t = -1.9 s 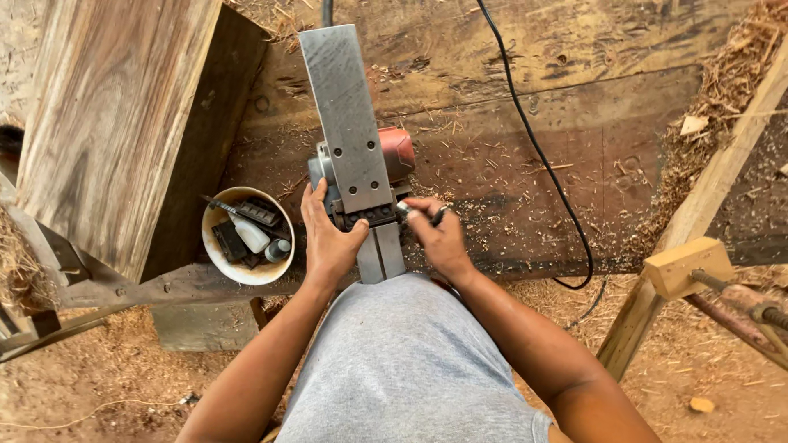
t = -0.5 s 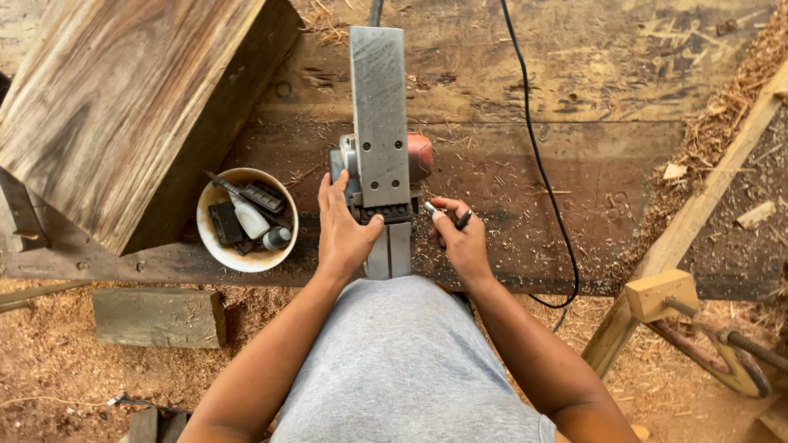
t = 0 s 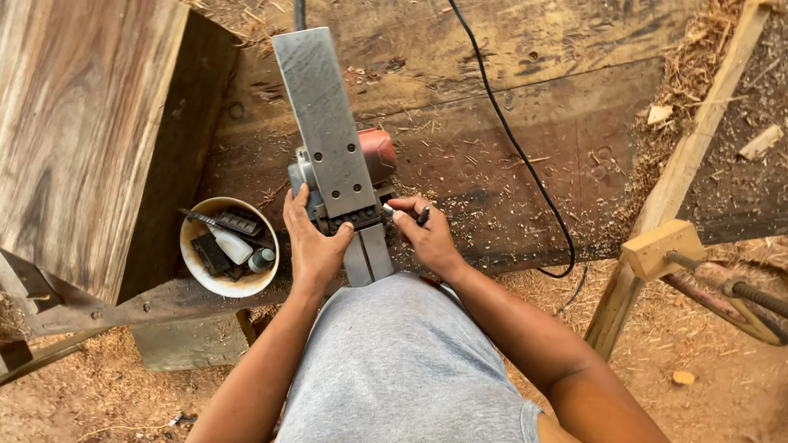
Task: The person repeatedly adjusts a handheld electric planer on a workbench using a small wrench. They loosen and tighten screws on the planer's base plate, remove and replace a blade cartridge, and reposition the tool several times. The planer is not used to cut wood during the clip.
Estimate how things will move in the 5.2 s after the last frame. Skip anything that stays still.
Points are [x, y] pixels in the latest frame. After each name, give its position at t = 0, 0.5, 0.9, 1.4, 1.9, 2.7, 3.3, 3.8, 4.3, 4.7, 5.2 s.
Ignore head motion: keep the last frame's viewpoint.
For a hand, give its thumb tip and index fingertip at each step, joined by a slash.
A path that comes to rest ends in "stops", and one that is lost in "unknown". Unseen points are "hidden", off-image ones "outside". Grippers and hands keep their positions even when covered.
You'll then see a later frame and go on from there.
red and silver electric planer: [339, 162] [334, 167] [338, 167] [334, 174] [329, 175] [336, 162] [331, 168] [327, 175] [326, 180] stops
small black-handled socket wrench: [411, 215] [412, 213] [424, 211] [420, 213] [375, 224] [389, 227] [377, 219] [364, 232] [361, 246] [358, 241] [349, 259]
left hand: [347, 227]/[300, 186] [348, 229]/[300, 188] [349, 229]/[300, 188] [355, 232]/[296, 194] [357, 237]/[292, 198] [375, 226]/[311, 193] [372, 232]/[306, 202] [347, 243]/[310, 200] [341, 245]/[312, 200] [344, 247]/[311, 199] [333, 244]/[315, 196]
right hand: [397, 214]/[391, 207] [397, 213]/[390, 204] [408, 210]/[404, 200] [405, 214]/[400, 206] [370, 226]/[365, 218] [380, 213]/[378, 223] [378, 224]/[374, 206] [359, 236]/[354, 226] [358, 241]/[352, 244] [353, 243]/[353, 230] [342, 255]/[335, 249]

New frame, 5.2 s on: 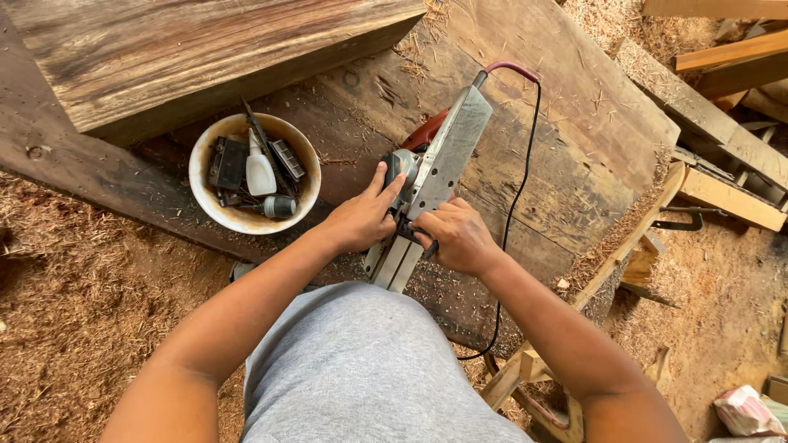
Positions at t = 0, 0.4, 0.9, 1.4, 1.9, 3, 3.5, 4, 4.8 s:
small black-handled socket wrench: [426, 244] [430, 243] [422, 243] [420, 247] [417, 247] [391, 279] [395, 283] [421, 281] [410, 270]
left hand: [386, 220]/[398, 174] [388, 220]/[398, 171] [391, 219]/[401, 171] [394, 218]/[405, 169] [393, 232]/[411, 209] [385, 242]/[397, 223] [385, 244]/[396, 225] [382, 240]/[399, 219] [388, 237]/[402, 218]
right hand: [417, 237]/[422, 228] [421, 233]/[418, 235] [413, 234]/[414, 230] [415, 233]/[414, 230] [411, 238]/[417, 230] [402, 240]/[402, 241] [408, 246]/[407, 245] [416, 261]/[421, 257] [411, 251]/[418, 248]

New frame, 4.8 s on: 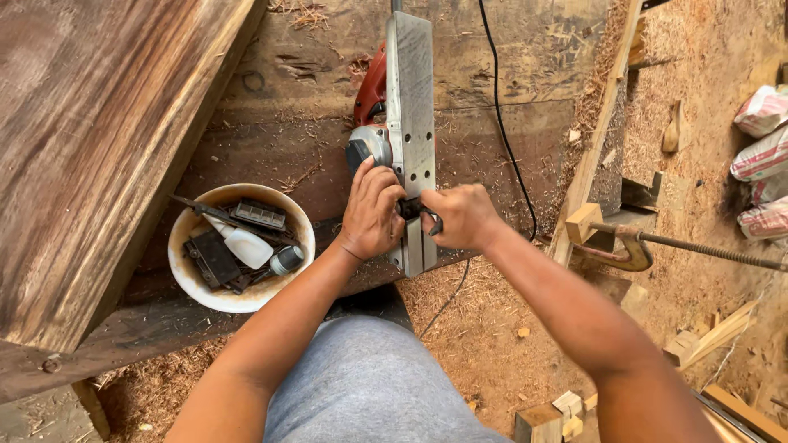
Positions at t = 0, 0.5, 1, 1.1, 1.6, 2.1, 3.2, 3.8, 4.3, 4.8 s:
red and silver electric planer: [404, 139] [401, 133] [403, 139] [406, 143] [407, 140] [408, 138] [413, 129] [397, 149] [445, 161] [431, 185]
small black-handled socket wrench: [432, 217] [435, 212] [458, 214] [465, 217] [457, 219] [452, 221] [362, 227] [280, 261] stops
left hand: [398, 212]/[401, 189] [401, 213]/[402, 191] [396, 216]/[400, 193] [396, 216]/[400, 193] [396, 211]/[401, 190] [398, 210]/[402, 190] [290, 209]/[294, 178] [373, 238]/[391, 244] [363, 169]/[357, 168] [406, 126]/[414, 94]
right hand: [428, 211]/[432, 204] [431, 205]/[432, 206] [443, 212]/[448, 205] [452, 214]/[454, 209] [448, 200]/[448, 208] [442, 207]/[448, 207] [383, 246]/[354, 229] [357, 112]/[350, 84] [509, 143]/[511, 103] [434, 242]/[434, 219]

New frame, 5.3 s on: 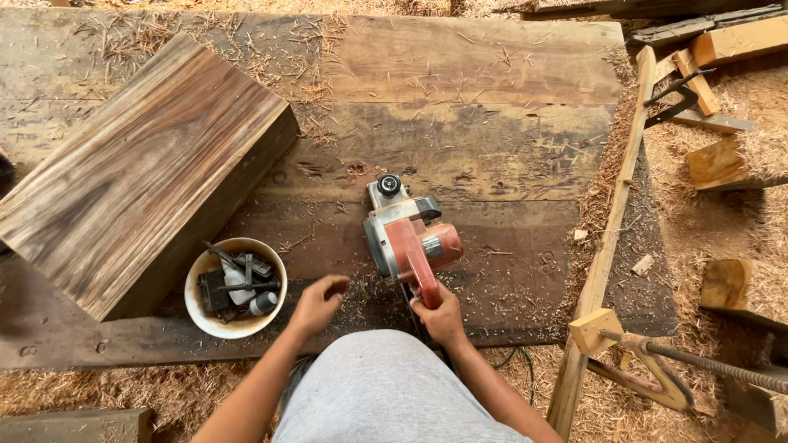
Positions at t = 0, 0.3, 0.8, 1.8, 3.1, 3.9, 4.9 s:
red and silver electric planer: [408, 249] [407, 247] [406, 247] [406, 247] [388, 255] [410, 240] [418, 244]
left hand: [340, 297]/[347, 278] [339, 321]/[346, 304] stops
right hand: [412, 299]/[418, 293] [413, 297]/[419, 292] [414, 298]/[420, 293] [413, 298]/[419, 295] [403, 310]/[406, 297] [431, 280]/[426, 278] [439, 283]/[434, 286]

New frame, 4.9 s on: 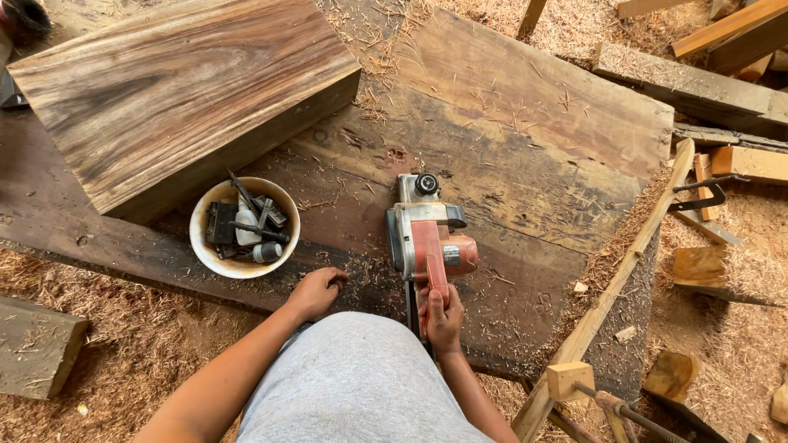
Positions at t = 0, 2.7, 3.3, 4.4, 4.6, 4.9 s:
red and silver electric planer: [427, 247] [411, 244] [401, 233] [402, 186] [374, 172] [370, 174]
left hand: [339, 284]/[345, 276] [390, 154]/[411, 137] [376, 177]/[400, 135] [338, 216]/[357, 236] [334, 221]/[361, 238] [337, 228]/[358, 250]
right hand: [435, 290]/[427, 292] [390, 274]/[399, 261] [388, 300]/[408, 284] [416, 121]/[420, 132] [387, 109]/[397, 108] [352, 108]/[360, 97]

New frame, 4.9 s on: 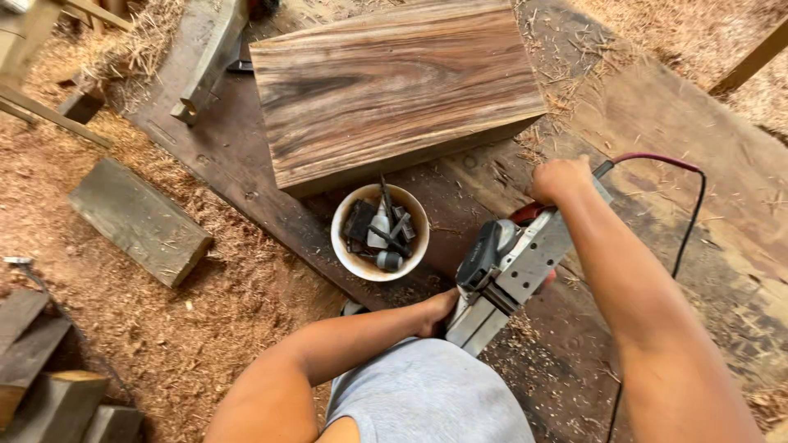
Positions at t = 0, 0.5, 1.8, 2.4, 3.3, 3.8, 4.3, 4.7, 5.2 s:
red and silver electric planer: [517, 256] [533, 278] [524, 274] [525, 275] [535, 270] [537, 263] [534, 269] [533, 267] [544, 266]
small black-handled socket wrench: [389, 237] [388, 242] [525, 301] [530, 301] [521, 297] [513, 308] [527, 303] [535, 289] [532, 289]
left hand: [464, 286]/[473, 309] [386, 240]/[390, 239] [474, 283]/[486, 246] [478, 281]/[489, 248] [476, 284]/[512, 263] [473, 283]/[511, 263] [475, 287]/[510, 263] [480, 285]/[511, 261] [494, 285]/[524, 264]
right hand: [527, 191]/[537, 180] [552, 308]/[555, 293] [521, 308]/[530, 319] [523, 307]/[527, 316] [524, 300]/[538, 314] [518, 317]/[533, 318] [520, 311]/[525, 306] [515, 294]/[526, 296] [527, 295]/[542, 297]

